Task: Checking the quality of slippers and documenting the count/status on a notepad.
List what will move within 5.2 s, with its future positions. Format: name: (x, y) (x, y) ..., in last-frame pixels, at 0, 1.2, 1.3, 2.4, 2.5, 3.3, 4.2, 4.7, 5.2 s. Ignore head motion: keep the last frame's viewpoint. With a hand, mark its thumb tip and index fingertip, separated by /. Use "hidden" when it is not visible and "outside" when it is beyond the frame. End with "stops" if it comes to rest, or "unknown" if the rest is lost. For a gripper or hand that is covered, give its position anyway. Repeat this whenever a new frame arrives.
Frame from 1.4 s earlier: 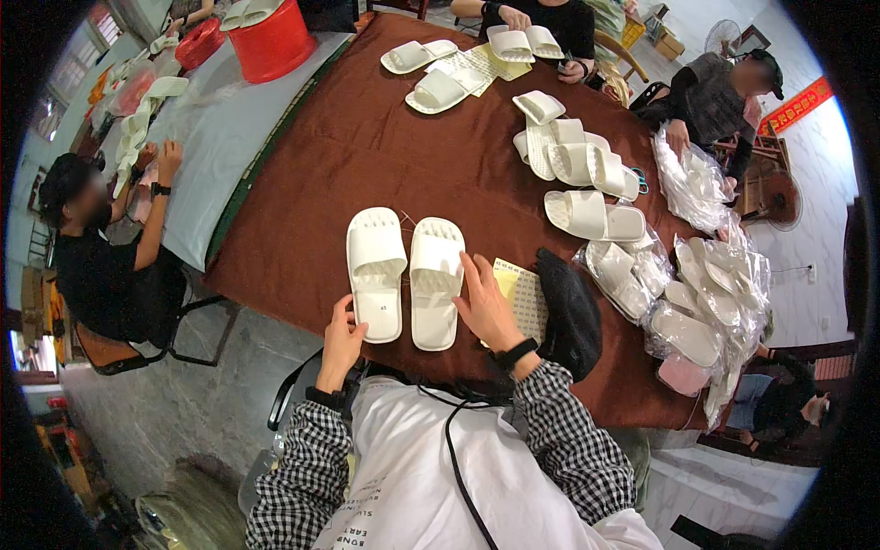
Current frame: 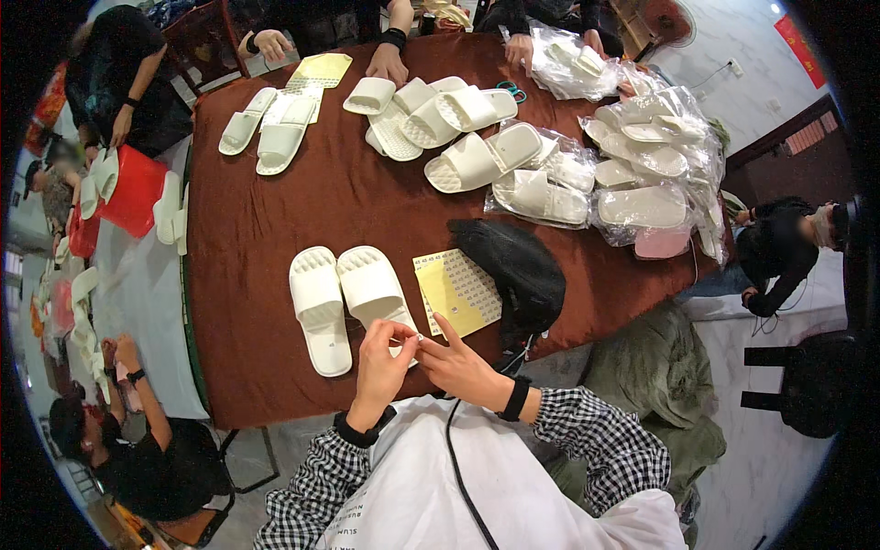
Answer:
white slide slipper: (319, 309) (318, 307) (318, 308) (320, 306) (320, 305) (318, 297) (333, 282) stops
left hand: (414, 339)/(410, 336) (332, 342)/(328, 339) (333, 342)/(330, 339) (334, 346)/(324, 343) (335, 346)/(324, 342) (339, 337)/(329, 338) (350, 324)/(327, 320) stops
right hand: (440, 372)/(427, 358) (345, 341)/(346, 336) (345, 341)/(345, 335) (339, 337)/(341, 332) (339, 337)/(341, 332) (347, 332)/(352, 326) (354, 300)/(361, 296) (351, 311)/(357, 301) (356, 303)/(360, 297)

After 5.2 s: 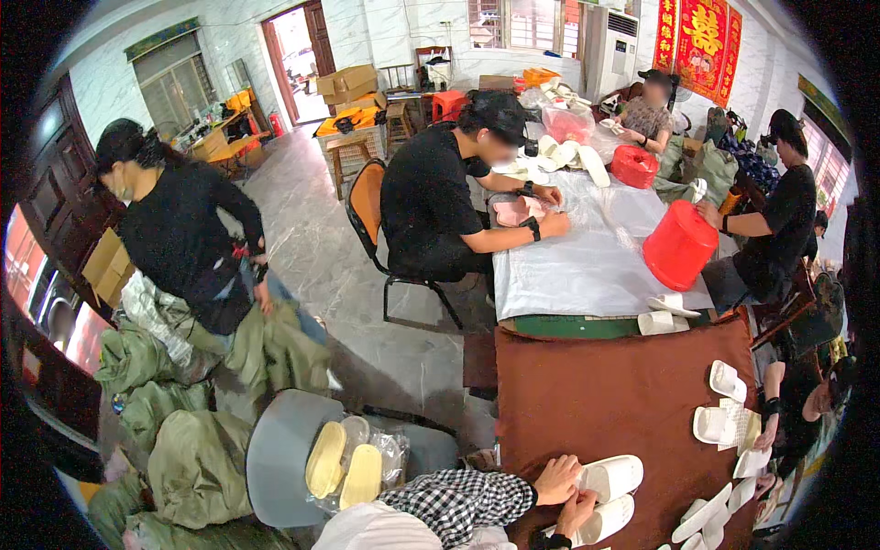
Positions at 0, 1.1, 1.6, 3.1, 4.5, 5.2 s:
white slide slipper: (605, 480) (612, 486) (622, 489) (604, 413) (601, 311) (601, 311)
white slide slipper: (602, 520) (600, 525) (600, 526) (597, 454) (600, 332) (600, 332)
white slide slipper: outside outside outside outside (543, 469) (572, 471)
white slide slipper: outside outside outside outside outside (594, 511)
left hand: (570, 486)/(577, 468) (553, 490)/(568, 485) (553, 520)/(574, 515) (545, 467)/(567, 446) (528, 462)/(541, 424) (553, 472)/(594, 445)
right hand: (578, 492)/(581, 495) (544, 546)/(555, 532) (541, 549)/(549, 539) outside (603, 519)/(627, 510) (552, 525)/(584, 526)

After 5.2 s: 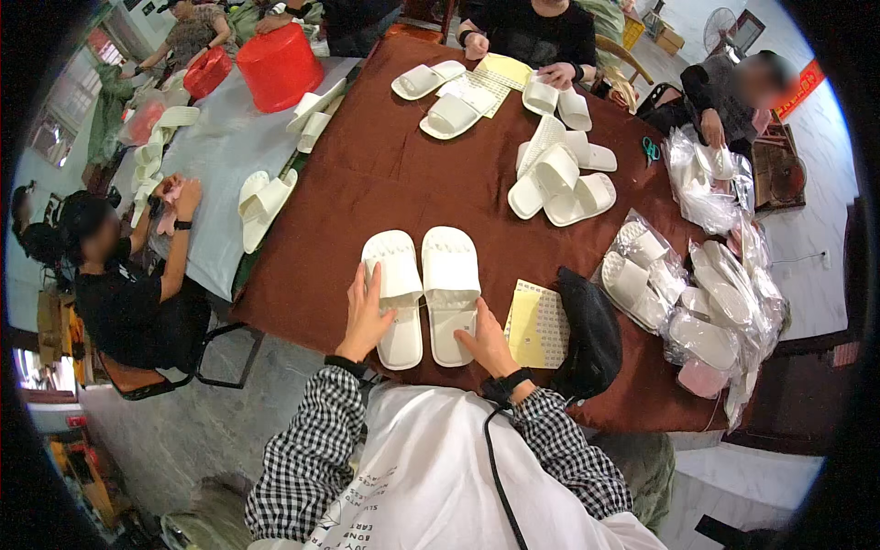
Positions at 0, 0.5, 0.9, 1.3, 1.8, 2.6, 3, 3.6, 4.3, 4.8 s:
left hand: (393, 313)/(377, 263) (416, 353)/(416, 326) (432, 343)/(447, 319) (429, 344)/(442, 321) unknown
right hand: (459, 332)/(481, 297) (471, 339)/(471, 323) (472, 328)/(473, 324) (482, 332)/(484, 331) (522, 319)/(528, 318) (523, 325)/(525, 325) (516, 328)/(516, 328) (515, 329)/(512, 332) (522, 317)/(525, 318) (523, 316)/(527, 316)

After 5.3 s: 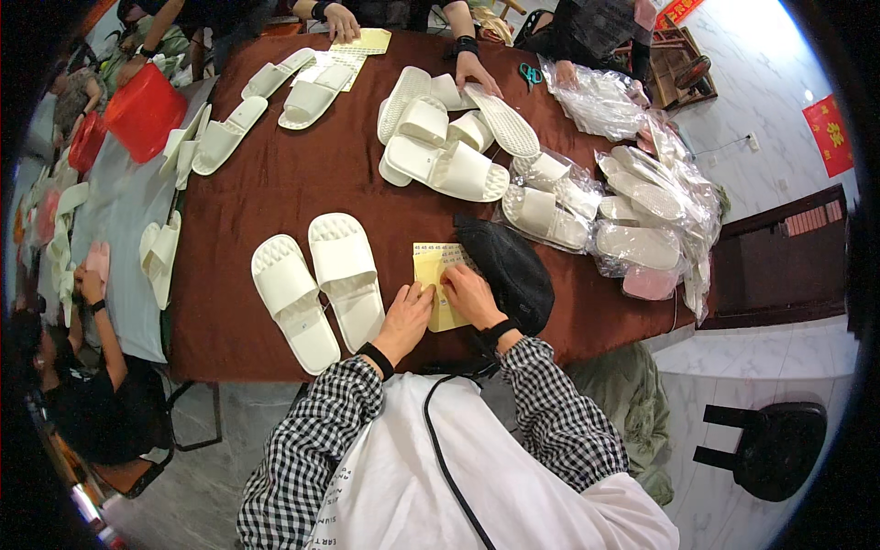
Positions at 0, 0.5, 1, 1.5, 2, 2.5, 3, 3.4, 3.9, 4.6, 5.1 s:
left hand: (422, 314)/(426, 296) (418, 319)/(429, 302) (307, 347)/(297, 327) (320, 351)/(301, 332) (319, 352)/(305, 329) (319, 351)/(306, 329) (325, 347)/(313, 324) (320, 352)/(308, 327) (312, 359)/(300, 330) (327, 368)/(304, 330) (313, 364)/(302, 329)
right hand: (446, 283)/(448, 280) (445, 296)/(448, 292) (363, 322)/(365, 317) (311, 324)/(311, 317) (314, 320)/(314, 312) (315, 317)/(318, 312) (321, 310)/(323, 304) (317, 316)/(319, 308) (313, 324)/(312, 316) (524, 328)/(521, 325) (524, 209)/(520, 204)

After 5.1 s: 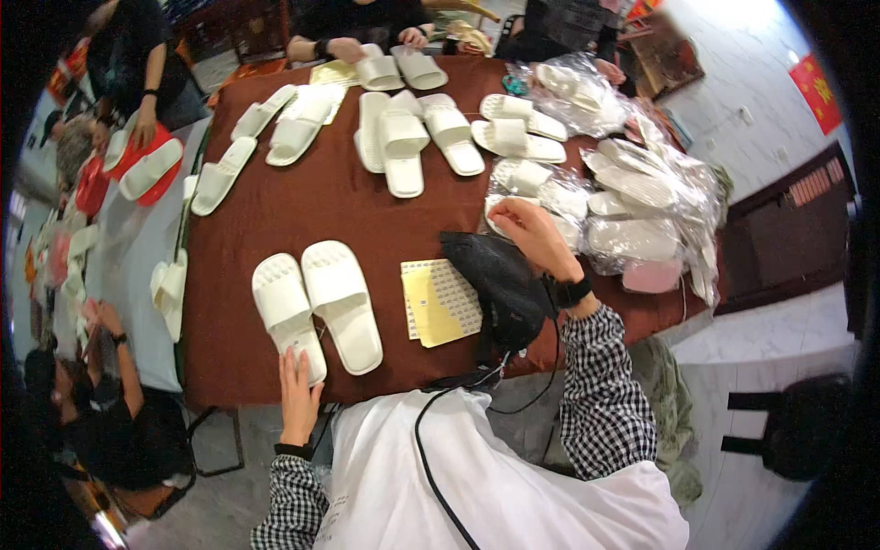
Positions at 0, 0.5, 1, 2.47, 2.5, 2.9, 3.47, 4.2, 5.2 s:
white slide slipper: (287, 316) (286, 314) (287, 317) hidden hidden hidden hidden (179, 281) (179, 281)
white slide slipper: (341, 305) (341, 305) (336, 291) (197, 280) stops
white slide slipper: (401, 148) (406, 153) (409, 158) (364, 227) (364, 227) (364, 227) (328, 275) (313, 329) (334, 327)
white slide slipper: (451, 133) (451, 133) (451, 133) (448, 131) (448, 131) (456, 141) (378, 236) (350, 304) (350, 304)
left hand: (318, 385)/(304, 353) (342, 374)/(316, 347) (371, 351)/(345, 318) (336, 315)/(313, 281) (341, 317)/(317, 282) (343, 282)/(326, 249) (323, 278)/(333, 244) (347, 359)/(345, 332) (342, 372)/(328, 353)
right hand: (500, 217)/(497, 213) (395, 189)/(422, 154) (399, 199)/(423, 170) (455, 169)/(461, 164) (467, 162)/(474, 158) (454, 174)/(474, 167) (403, 275)/(410, 266) (431, 297)/(432, 294) (349, 343)/(349, 339)

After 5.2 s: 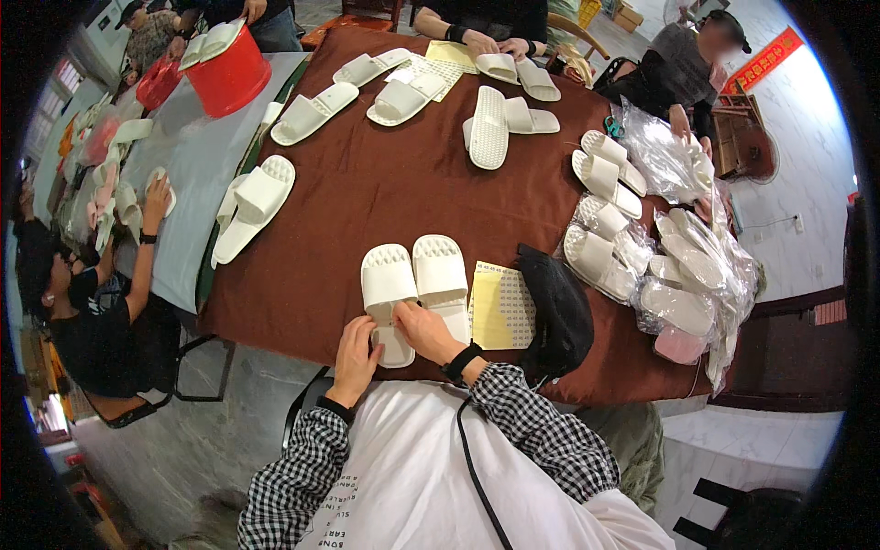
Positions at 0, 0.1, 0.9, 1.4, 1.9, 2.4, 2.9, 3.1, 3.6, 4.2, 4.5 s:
white slide slipper: (389, 301) (391, 301) (391, 300) (390, 300) (389, 301) (391, 305) (382, 307) (371, 303) (380, 330) (367, 314) (336, 265)
white slide slipper: (443, 286) (443, 286) (443, 286) (443, 286) (443, 286) (442, 305) (453, 310) (455, 304) (439, 316) (395, 317) (343, 305)
left hand: (380, 347)/(374, 324) (380, 348)/(373, 326) (378, 349)/(387, 327) (378, 350)/(389, 326) (382, 348)/(389, 321) (380, 316)/(381, 288) (386, 300)/(388, 272) (375, 304)/(359, 272) (381, 358)/(363, 303) (356, 331)/(355, 285) (328, 293)/(317, 261)
right hand: (398, 321)/(400, 317) (396, 320)/(398, 316) (394, 318)/(398, 313) (394, 313)/(399, 306) (419, 300)/(416, 298) (448, 295)/(431, 255) (466, 293)/(489, 256) (469, 299)/(492, 261) (458, 314)/(487, 274) (410, 331)/(421, 298) (419, 325)/(412, 310)

